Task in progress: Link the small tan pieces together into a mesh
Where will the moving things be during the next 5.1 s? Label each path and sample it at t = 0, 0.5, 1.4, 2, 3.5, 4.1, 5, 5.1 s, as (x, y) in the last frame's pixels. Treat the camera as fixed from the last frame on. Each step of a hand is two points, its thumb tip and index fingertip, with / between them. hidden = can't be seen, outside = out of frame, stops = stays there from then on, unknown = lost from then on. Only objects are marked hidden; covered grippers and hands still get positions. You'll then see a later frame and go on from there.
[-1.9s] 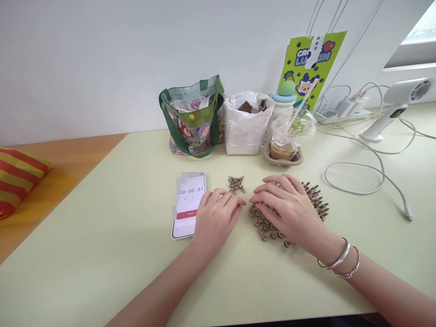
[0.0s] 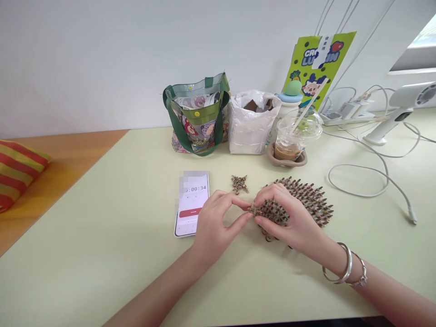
left hand: (250, 213)/(249, 209) (252, 213)/(245, 213) (243, 211)/(243, 214) (250, 213)/(245, 212) (251, 215)/(245, 217) (251, 214)/(245, 217) (250, 213)/(243, 214) (248, 214)/(245, 212)
right hand: (258, 216)/(258, 210) (258, 214)/(256, 212) (264, 209)/(262, 208) (258, 214)/(257, 210) (259, 217)/(255, 213) (260, 218)/(254, 214) (263, 210)/(259, 211) (262, 210)/(259, 212)

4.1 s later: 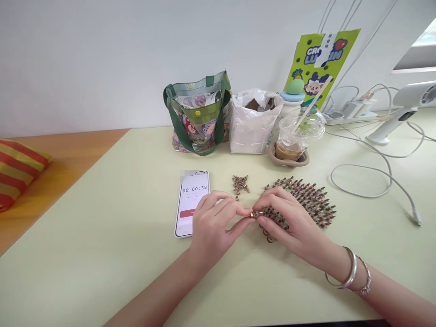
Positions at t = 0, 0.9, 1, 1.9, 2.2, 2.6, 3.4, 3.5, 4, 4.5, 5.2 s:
small tan round piece: (255, 214) (252, 212) (251, 213) hidden hidden (252, 230) stops
left hand: (252, 215)/(247, 217) (251, 214)/(244, 214) (250, 214)/(246, 213) (236, 208)/(242, 206) (235, 210)/(243, 208) (245, 216)/(251, 204) (248, 214)/(250, 211) (248, 213)/(247, 211) (252, 214)/(247, 214) stops
right hand: (261, 218)/(255, 215) (264, 211)/(260, 211) (263, 211)/(260, 212) (252, 229)/(253, 226) (253, 225)/(252, 222) (258, 217)/(249, 212) (262, 216)/(259, 217) (260, 220)/(258, 214) (260, 217)/(257, 214) (260, 215)/(258, 212) (258, 218)/(258, 216)

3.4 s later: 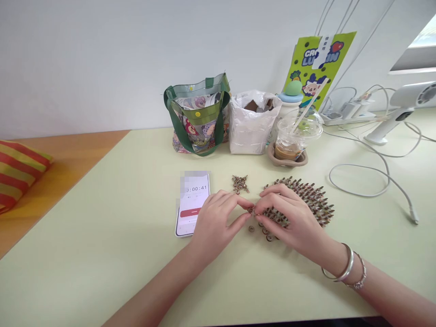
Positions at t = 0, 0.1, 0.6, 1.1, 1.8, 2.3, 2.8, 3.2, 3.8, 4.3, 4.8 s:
left hand: (248, 213)/(249, 210) (247, 212)/(247, 210) (251, 213)/(246, 213) (250, 213)/(245, 214) (251, 212)/(245, 215) (251, 214)/(243, 216) (249, 212)/(244, 214) (242, 209)/(241, 211) (246, 210)/(244, 215) (250, 213)/(248, 217) (252, 214)/(248, 221)
right hand: (261, 215)/(258, 216) (260, 219)/(258, 213) (259, 216)/(257, 213) (260, 214)/(257, 211) (257, 217)/(258, 215) (256, 215)/(257, 213) (258, 212)/(257, 211) (260, 209)/(259, 205) (257, 214)/(255, 210) (258, 215)/(254, 215) (257, 215)/(253, 221)

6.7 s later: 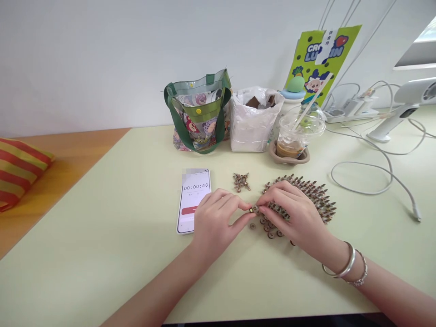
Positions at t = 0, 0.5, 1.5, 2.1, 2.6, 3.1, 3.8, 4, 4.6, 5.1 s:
small tan round piece: (253, 225) (252, 221) (251, 214) (252, 217) (253, 211) (253, 210) (251, 206) (253, 208) (255, 208) (256, 211)
left hand: (253, 211)/(246, 212) (260, 226)/(248, 223) (247, 213)/(247, 215) (251, 214)/(250, 216) (253, 211)/(248, 211) (253, 212)/(245, 213) (245, 207)/(244, 207) (249, 209)/(247, 209) (250, 208)/(246, 210) (253, 211)/(251, 212)
right hand: (263, 207)/(260, 208) (261, 212)/(260, 215) (262, 210)/(258, 209) (256, 220)/(256, 218) (261, 215)/(258, 212) (262, 210)/(259, 211) (263, 209)/(261, 205) (260, 212)/(258, 210) (260, 213)/(256, 209) (261, 212)/(259, 213)

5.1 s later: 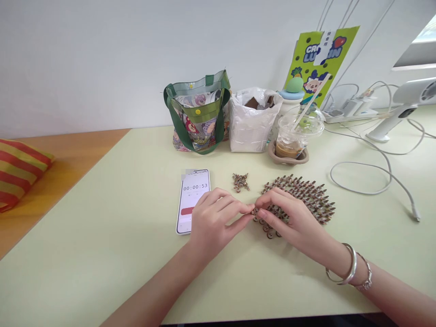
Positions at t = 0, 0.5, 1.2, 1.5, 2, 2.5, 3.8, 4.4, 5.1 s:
left hand: (251, 211)/(249, 212) (254, 215)/(253, 214) (252, 210)/(252, 208) (250, 211)/(248, 211) (253, 214)/(250, 215) (253, 214)/(247, 213) (244, 213)/(252, 216) (241, 213)/(249, 217) (250, 211)/(248, 206)
right hand: (260, 212)/(257, 213) (260, 211)/(261, 224) (261, 211)/(259, 219) (260, 213)/(257, 214) (259, 214)/(258, 217) (261, 212)/(259, 214) (262, 198)/(261, 200) (250, 185)/(252, 186) (260, 212)/(257, 212)

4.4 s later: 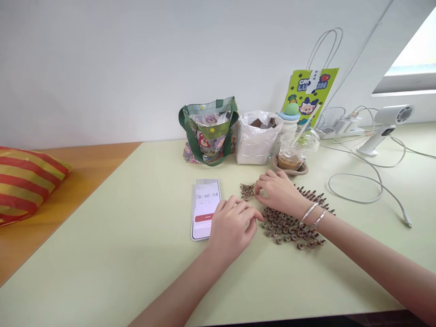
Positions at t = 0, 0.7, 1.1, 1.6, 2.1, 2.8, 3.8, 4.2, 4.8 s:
left hand: (252, 218)/(260, 221) (261, 215)/(259, 211) (259, 214)/(258, 215) (263, 216)/(258, 216) (264, 216)/(259, 217) (260, 214)/(258, 214) (266, 220)/(259, 224) (265, 216)/(260, 219) (255, 210)/(255, 210)
right hand: (258, 193)/(259, 194) (270, 216)/(267, 217) (268, 213)/(264, 210) (267, 215)/(265, 215) (270, 217)/(268, 213) (269, 214)/(265, 210) (266, 219)/(269, 222) (266, 217)/(265, 217) (269, 213)/(267, 211)

